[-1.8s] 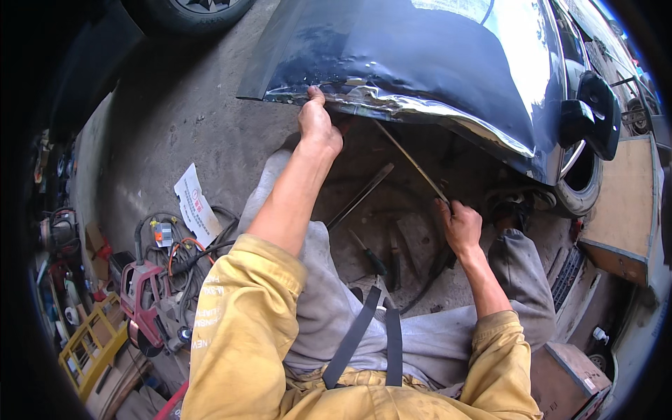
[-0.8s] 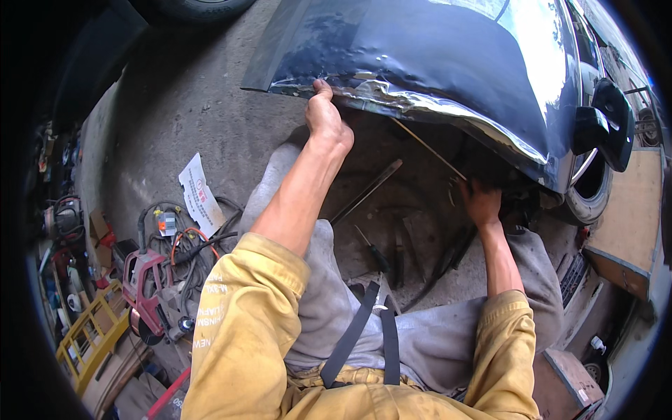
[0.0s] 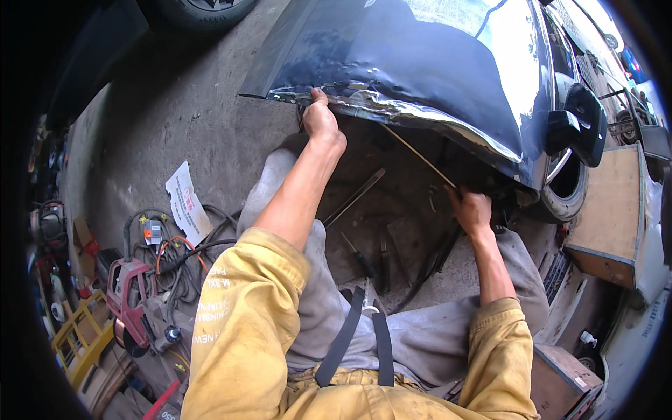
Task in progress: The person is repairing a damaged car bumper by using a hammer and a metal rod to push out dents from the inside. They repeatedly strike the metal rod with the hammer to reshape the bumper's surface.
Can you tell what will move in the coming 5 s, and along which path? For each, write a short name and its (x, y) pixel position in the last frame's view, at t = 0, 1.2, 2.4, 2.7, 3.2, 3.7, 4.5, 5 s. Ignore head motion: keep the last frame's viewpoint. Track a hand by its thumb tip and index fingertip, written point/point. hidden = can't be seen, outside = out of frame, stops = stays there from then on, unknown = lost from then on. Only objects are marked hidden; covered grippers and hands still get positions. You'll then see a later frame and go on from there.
long metal rod with blue handle: (428, 164) (416, 159) (396, 172) (396, 169) (381, 175) (430, 238) (428, 241) (422, 233)
left hand: (314, 88)/(326, 89) (306, 90)/(319, 91) (308, 88)/(321, 90) (308, 88)/(321, 89) (306, 91)/(321, 94) (326, 87)/(340, 87) (299, 101)/(293, 95) (306, 89)/(306, 59)
right hand: (446, 189)/(459, 196) (431, 177)/(444, 178) (413, 201)/(422, 203) (413, 197)/(420, 198) (400, 198)/(406, 197) (426, 254)/(429, 256) (421, 261)/(421, 256) (387, 269)/(384, 267)

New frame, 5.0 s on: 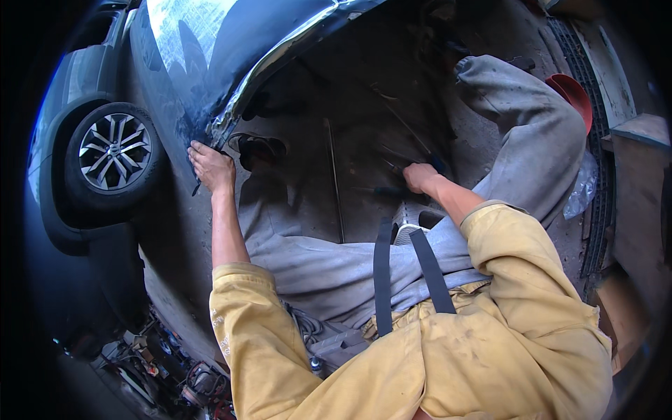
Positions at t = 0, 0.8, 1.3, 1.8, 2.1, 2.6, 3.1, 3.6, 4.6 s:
slip-joint pliers: (400, 181) (400, 181) (400, 181) (322, 193) (304, 183) (254, 167) (251, 161) (249, 160) (398, 159)
left hand: (213, 152)/(191, 142) (214, 181)/(204, 168) (208, 161)/(215, 156) (215, 158)/(220, 153) (210, 156)/(218, 149) (222, 156)/(236, 152) (250, 153)/(257, 154) (242, 149)/(250, 151) (216, 102)/(200, 101)
right hand: (413, 181)/(412, 181) (437, 142)/(443, 133) (383, 143)/(386, 140) (331, 208)/(323, 201) (315, 208)/(296, 192) (277, 187)/(255, 166) (274, 184)/(255, 157) (260, 180)/(263, 152) (403, 172)/(406, 171)

